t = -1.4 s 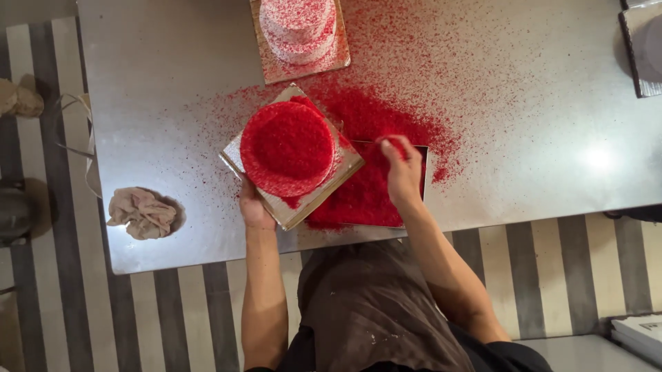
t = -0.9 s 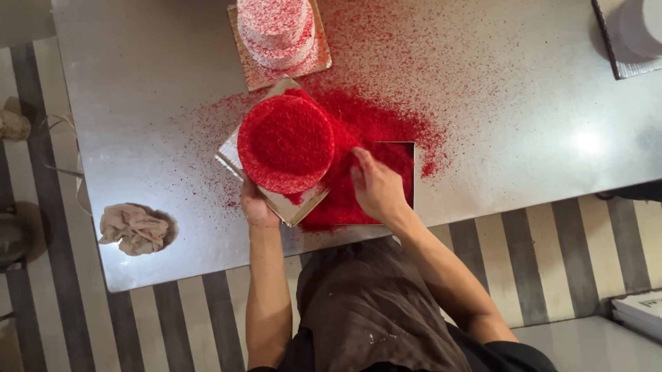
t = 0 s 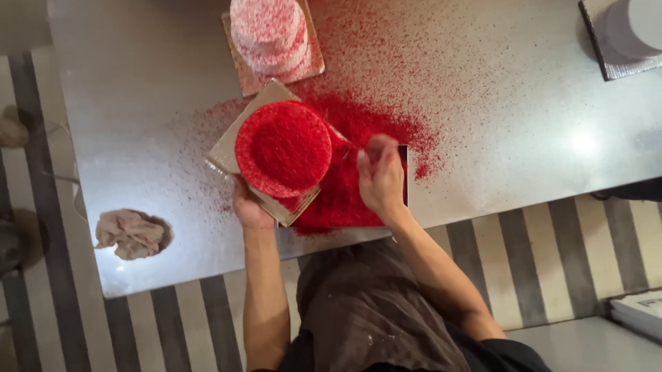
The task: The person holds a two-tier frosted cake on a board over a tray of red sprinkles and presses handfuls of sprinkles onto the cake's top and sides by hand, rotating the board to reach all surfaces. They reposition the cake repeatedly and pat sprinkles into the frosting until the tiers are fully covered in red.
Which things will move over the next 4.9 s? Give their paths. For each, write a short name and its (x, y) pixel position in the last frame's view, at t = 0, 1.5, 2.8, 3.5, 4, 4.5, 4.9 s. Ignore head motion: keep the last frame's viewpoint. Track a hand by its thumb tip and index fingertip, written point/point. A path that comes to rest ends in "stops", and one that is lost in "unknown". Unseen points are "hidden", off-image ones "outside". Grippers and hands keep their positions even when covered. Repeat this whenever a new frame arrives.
red sprinkle-coated two-tier cake on square gold board: (282, 150) (284, 170) (267, 157) (282, 154) (279, 155) (287, 159) (315, 189)
left hand: (232, 175)/(245, 153) (233, 184)/(251, 166) (231, 185)/(241, 164) (234, 183)/(245, 161) (230, 180)/(244, 158) (230, 178)/(243, 156) (262, 174)/(280, 168)
right hand: (361, 151)/(371, 140) (346, 133)/(335, 128) (341, 186)/(339, 169) (360, 159)/(362, 143) (357, 162)/(353, 140) (360, 163)/(357, 149) (352, 136)/(341, 147)

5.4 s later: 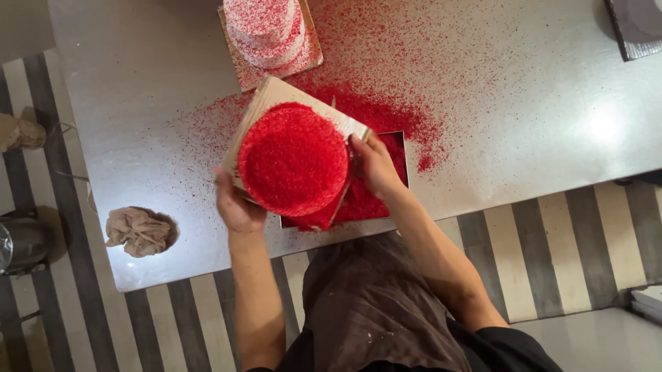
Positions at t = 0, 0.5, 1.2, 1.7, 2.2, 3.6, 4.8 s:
red sprinkle-coated two-tier cake on square gold board: (294, 158) (287, 160) (299, 176) (321, 139) (300, 122) (308, 161) (288, 172)
left hand: (217, 170)/(239, 147) (199, 156)/(226, 138) (224, 149)/(251, 143) (226, 188)/(265, 165) (283, 192)/(294, 171) (241, 177)/(252, 169) (212, 170)/(237, 153)
right hand: (356, 136)/(347, 130) (359, 154)/(359, 136) (365, 126)/(355, 124) (379, 121)/(361, 121) (360, 150)/(345, 143) (370, 139)/(357, 139) (369, 152)/(374, 138)

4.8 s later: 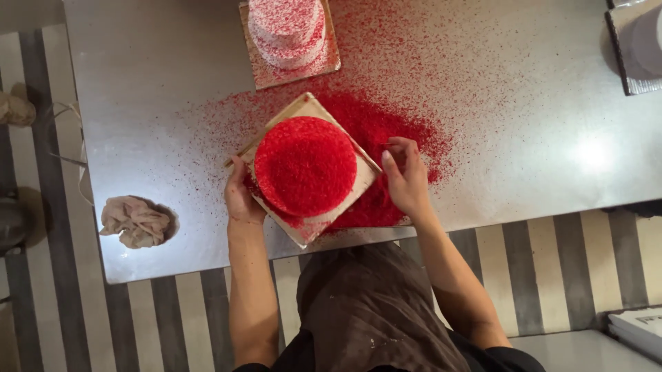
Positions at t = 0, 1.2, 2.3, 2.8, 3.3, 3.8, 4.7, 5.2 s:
red sprinkle-coated two-tier cake on square gold board: (305, 167) (339, 166) (328, 164) (331, 189) (347, 195) (371, 167) (377, 205) hidden
left hand: (231, 158)/(256, 143) (246, 122)/(278, 106) (240, 121)/(274, 105) (237, 132)/(269, 122) (249, 127)/(288, 109) (280, 105)/(322, 93) (246, 130)/(294, 113) (242, 170)/(236, 181)
right hand: (387, 154)/(393, 140) (415, 165)/(395, 154) (395, 164)/(379, 156) (415, 193)/(401, 180) (428, 205)/(414, 193) (442, 177)/(424, 167) (466, 227)/(450, 215) unknown

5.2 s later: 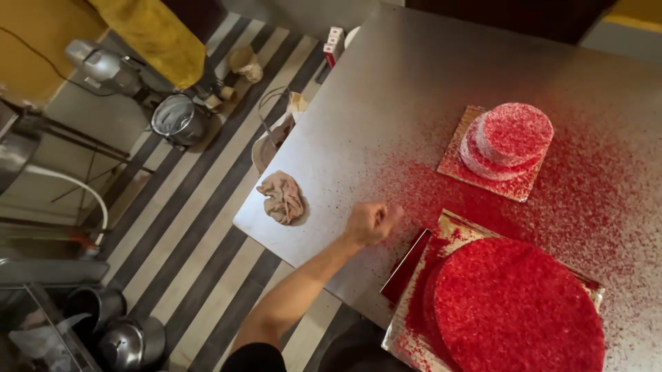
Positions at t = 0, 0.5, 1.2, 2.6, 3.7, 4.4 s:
red sprinkle-coated two-tier cake on square gold board: hidden hidden (556, 326) (627, 362) (443, 238) (469, 295)
left hand: (395, 212)/(383, 216) (389, 202)/(367, 172) (344, 282)/(294, 259) (404, 279)/(427, 265) (377, 209)/(397, 202) (430, 220)/(457, 223)

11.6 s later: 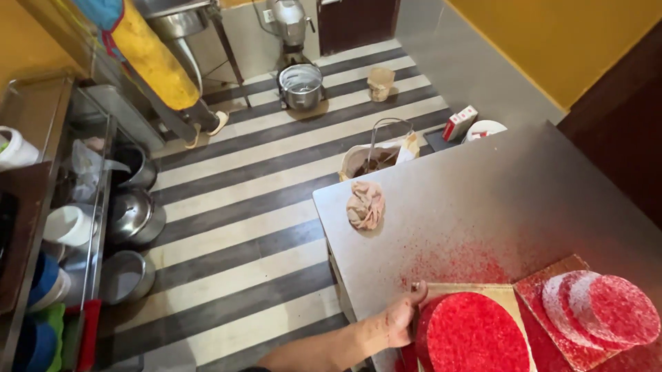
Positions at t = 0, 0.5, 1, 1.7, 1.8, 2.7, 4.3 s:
red sprinkle-coated two-tier cake on square gold board: (474, 336) (471, 337) (468, 354) (484, 353) (479, 356) (517, 331) (448, 337)
left hand: (427, 286)/(455, 300) (425, 283)/(455, 300) (435, 292)/(465, 311) (453, 283)/(484, 304) (453, 283)/(482, 303) (448, 300)/(473, 304) (397, 288)/(414, 288)

